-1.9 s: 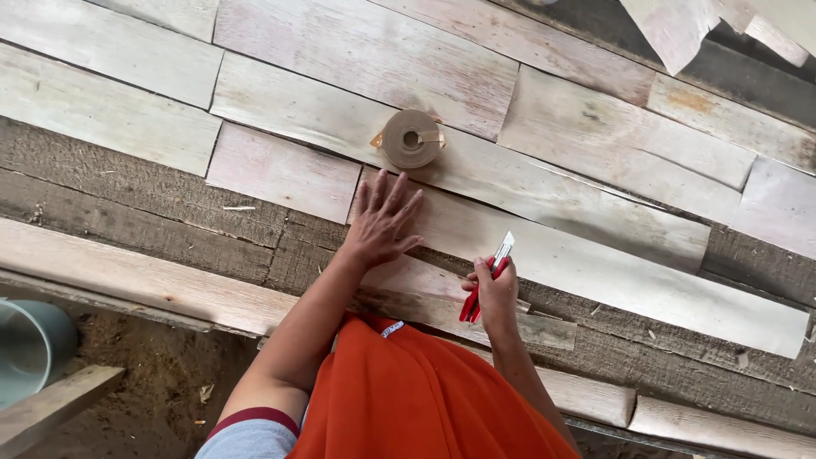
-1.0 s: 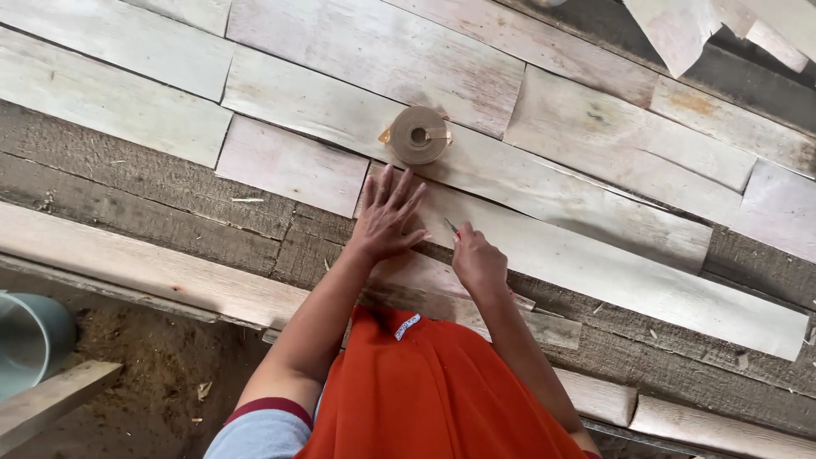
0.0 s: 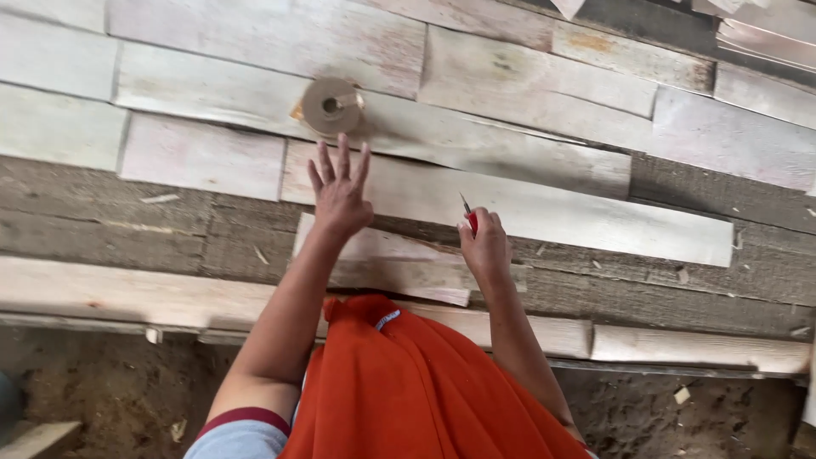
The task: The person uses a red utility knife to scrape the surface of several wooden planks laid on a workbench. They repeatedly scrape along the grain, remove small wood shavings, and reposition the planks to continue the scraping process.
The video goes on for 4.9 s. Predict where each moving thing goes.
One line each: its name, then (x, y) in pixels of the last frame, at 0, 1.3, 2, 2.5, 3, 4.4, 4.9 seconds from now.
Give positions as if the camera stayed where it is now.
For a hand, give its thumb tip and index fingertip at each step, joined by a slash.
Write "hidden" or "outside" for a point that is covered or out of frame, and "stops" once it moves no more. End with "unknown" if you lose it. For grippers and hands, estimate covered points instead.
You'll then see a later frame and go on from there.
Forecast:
red utility knife: (472, 221) (579, 194) (601, 174) (599, 175) (597, 174) (593, 188) (597, 188)
left hand: (364, 206)/(368, 146) (518, 186)/(527, 153) (536, 187)/(534, 153) stops
right hand: (462, 225)/(468, 219) (565, 209)/(574, 190) (600, 179)/(604, 176) (599, 180)/(600, 175) (596, 181)/(599, 174) (582, 197)/(595, 184) (583, 197)/(596, 186)

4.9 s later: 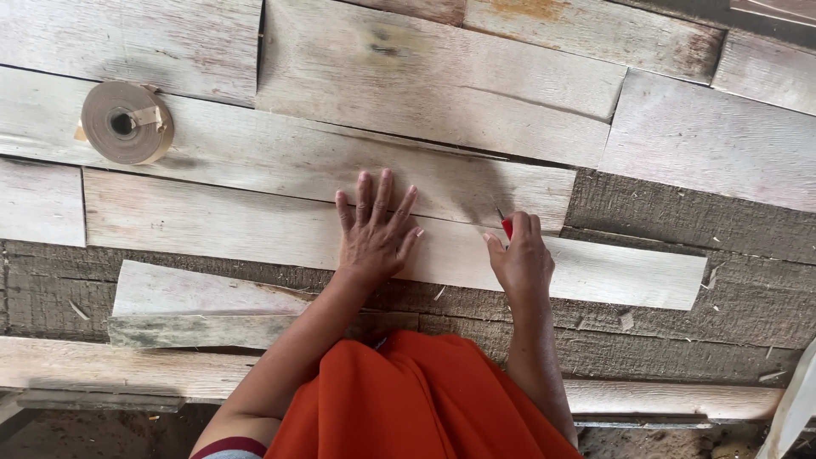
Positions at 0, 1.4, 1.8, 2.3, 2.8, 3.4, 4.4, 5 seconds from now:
red utility knife: (507, 226) (507, 231) (509, 235) (370, 321) (308, 335) (328, 402) (745, 354) (772, 367)
short pinkish veneer sheet: (214, 293) (214, 293) (214, 293) (214, 293) (220, 299) (252, 280) (582, 293) (616, 263)
narrow weathered wood strip: (255, 331) (255, 331) (255, 331) (255, 331) (255, 331) (284, 313) (657, 262) (629, 327)
left hand: (421, 231)/(416, 188) (422, 232)/(417, 189) (413, 244)/(406, 203) (285, 309)/(286, 303) (157, 358)/(144, 351) (270, 346)/(270, 332) (651, 343)/(630, 318) (672, 336)/(636, 295)
right hand: (487, 237)/(507, 223) (487, 245)/(504, 208) (490, 254)/(505, 217) (356, 329)/(353, 308) (295, 361)/(299, 304) (298, 425)/(335, 374) (736, 351)/(729, 340) (788, 343)/(758, 316)

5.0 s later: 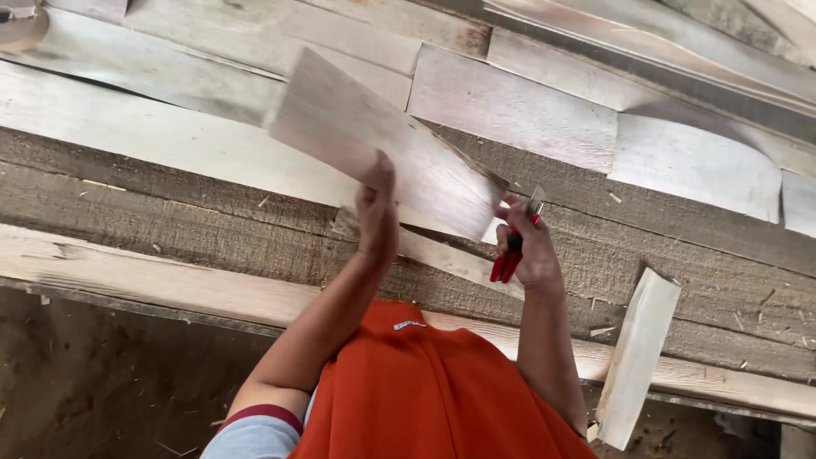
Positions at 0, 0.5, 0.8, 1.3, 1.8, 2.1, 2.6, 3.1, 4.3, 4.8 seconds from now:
red utility knife: (518, 238) (561, 215) (563, 192) (556, 185) (554, 184) (555, 184) (552, 184) (551, 180) (549, 174) (531, 161)
short pinkish veneer sheet: (385, 147) (468, 155) (471, 157) (467, 159) (466, 159) (467, 159) (465, 158) (462, 157) (458, 155) (452, 150)
left hand: (392, 165)/(388, 158) (389, 179)/(368, 138) (367, 151)/(379, 128) (379, 149)/(385, 127) (379, 143)/(386, 131) (378, 143)/(386, 134) (375, 148)/(384, 137) (387, 141)/(385, 135) (386, 141)/(389, 123) (438, 149)/(449, 118)
right hand: (515, 205)/(504, 197) (548, 195)/(558, 186) (547, 178)/(557, 170) (542, 175)/(550, 174) (540, 176)/(548, 175) (540, 174)/(550, 169) (538, 174)/(549, 167) (536, 171)/(546, 163) (534, 170)/(542, 161) (516, 166)/(524, 143)

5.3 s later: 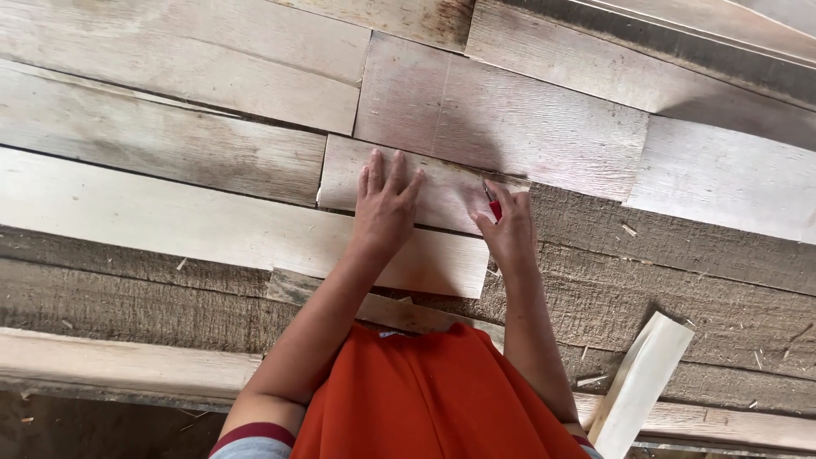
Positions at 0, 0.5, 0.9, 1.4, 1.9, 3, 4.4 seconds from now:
red utility knife: (495, 208) (492, 208) (501, 211) (513, 262) (527, 332) (635, 437) (726, 347)
narrow weathered wood strip: (395, 314) (395, 314) (395, 314) (393, 335) (405, 353) (658, 406) (667, 344)
short cream veneer sheet with split edge: (640, 386) (640, 386) (640, 386) (640, 386) (640, 386) (640, 386) (665, 349)
left hand: (413, 204)/(422, 175) (413, 202)/(423, 174) (412, 207)/(424, 176) (430, 322)/(437, 316) (437, 339)/(447, 331) (550, 453)/(556, 444) (657, 354)/(642, 344)
right hand: (473, 220)/(487, 187) (475, 221)/(486, 187) (484, 223)/(493, 193) (504, 273)/(507, 269) (507, 344)/(506, 336) (616, 438)/(619, 443) (703, 370)/(721, 351)

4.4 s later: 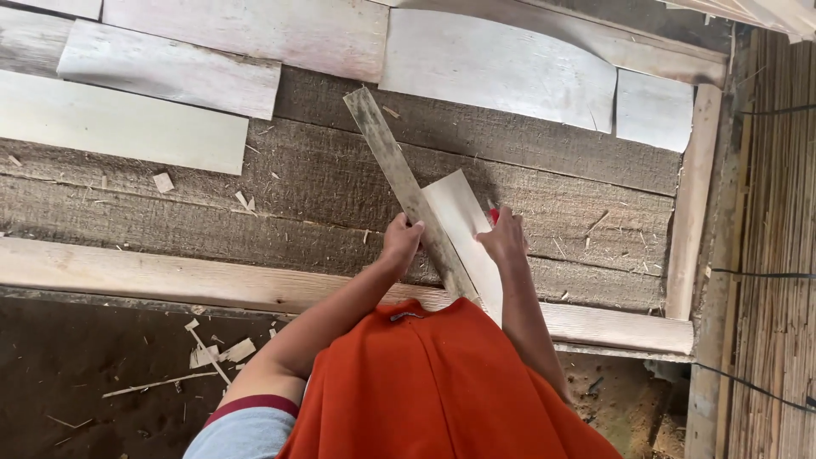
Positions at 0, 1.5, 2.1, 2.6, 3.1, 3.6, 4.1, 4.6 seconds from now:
red utility knife: (495, 215) (449, 166) (446, 157) (543, 122) (496, 171) (465, 170) (481, 173) (455, 193)
narrow weathered wood strip: (411, 198) (439, 180) (439, 165) (533, 107) (524, 219) (531, 220) stops
short cream veneer sheet with split edge: (469, 245) (384, 192) (383, 212) (399, 204) (406, 187) stops
left hand: (424, 224)/(421, 224) (368, 159)/(381, 137) (373, 178)/(371, 173) (374, 167)/(372, 159) (394, 168)/(397, 142) (402, 185)/(394, 142) (403, 184)/(396, 146) (384, 165)/(386, 140)
right hand: (476, 241)/(495, 223) (435, 179)/(447, 169) (437, 172)/(444, 163) (548, 101)/(547, 93) (491, 181)/(490, 167) (457, 173)/(460, 175) (477, 175)/(480, 167) (447, 190)/(447, 174)

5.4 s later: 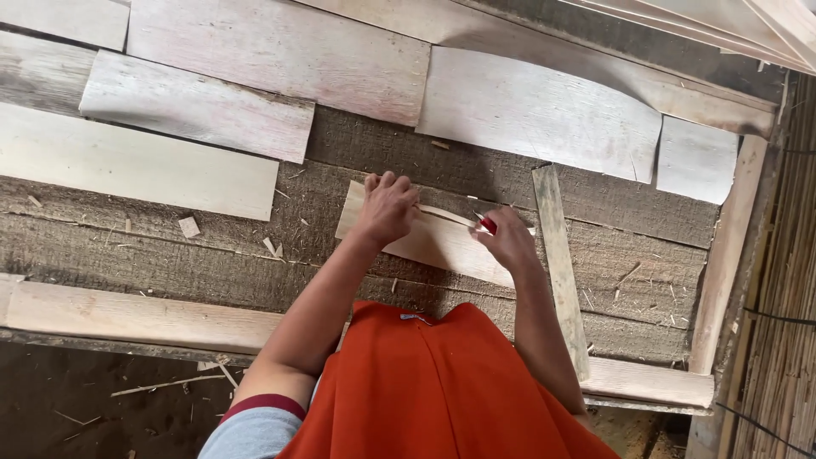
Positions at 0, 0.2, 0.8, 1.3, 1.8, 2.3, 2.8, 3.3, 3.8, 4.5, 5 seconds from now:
red utility knife: (488, 224) (489, 212) (520, 195) (493, 179) (496, 179) (517, 205) (526, 214) (529, 219) (526, 203) (525, 191) (526, 189)
short cream veneer sheet with split edge: (433, 237) (425, 225) (415, 195) (411, 191) (411, 188) (414, 191) (415, 192) (415, 191) (412, 176) (410, 166) (410, 162)
left hand: (413, 210)/(408, 206) (405, 199)/(403, 196) (390, 163)/(403, 144) (431, 200)/(415, 153) (432, 202)/(415, 151) (429, 198)/(440, 170) (429, 196)/(440, 169) (429, 195)/(438, 168) (425, 179)/(433, 150) (425, 166)/(430, 137) (425, 164)/(432, 133)
right hand: (475, 239)/(483, 227) (478, 227)/(480, 222) (509, 195)/(520, 185) (482, 182)/(487, 178) (482, 188)/(489, 188) (505, 202)/(517, 195) (507, 213)/(509, 220) (509, 211)/(519, 213) (509, 186)/(515, 190) (509, 174)/(517, 178) (510, 175)/(517, 179)

